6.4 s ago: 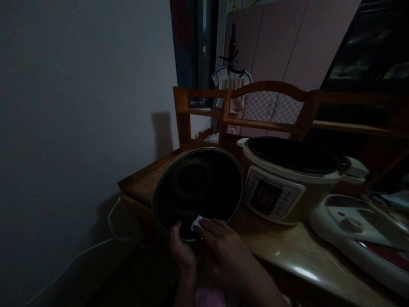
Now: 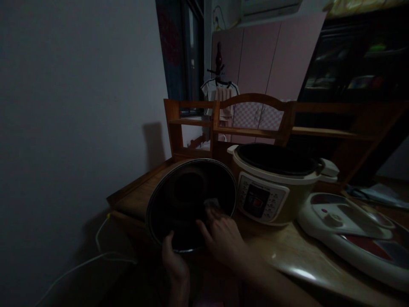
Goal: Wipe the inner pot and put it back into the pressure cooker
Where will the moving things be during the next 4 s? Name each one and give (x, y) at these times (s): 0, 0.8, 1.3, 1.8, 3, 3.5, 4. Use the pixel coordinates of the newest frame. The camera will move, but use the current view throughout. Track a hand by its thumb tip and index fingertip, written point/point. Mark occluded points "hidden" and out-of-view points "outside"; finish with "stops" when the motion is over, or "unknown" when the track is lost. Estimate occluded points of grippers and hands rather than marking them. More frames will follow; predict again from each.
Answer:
black-lined metal inner pot: (192, 205) (202, 205) (200, 205) hidden (190, 207) hidden hidden
white wiping tissue: (212, 206) (189, 189) (187, 212) (212, 176) (208, 189) (307, 112) (387, 85)
right hand: (200, 223)/(202, 216) (176, 203)/(175, 186) (187, 238)/(188, 232) (205, 198)/(201, 174) (217, 180)/(210, 175) (321, 100)/(305, 109) outside/(372, 84)

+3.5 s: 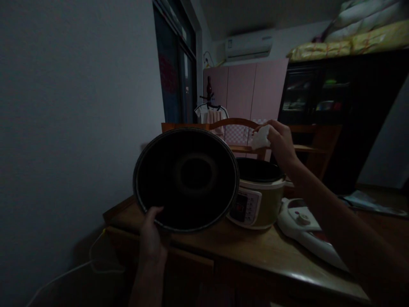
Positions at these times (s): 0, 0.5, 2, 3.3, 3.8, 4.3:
white wiping tissue: (260, 137) (303, 121) hidden hidden (298, 160) (292, 160)
right hand: (266, 130)/(259, 135) (306, 99)/(297, 120) (282, 153)/(285, 157) unknown

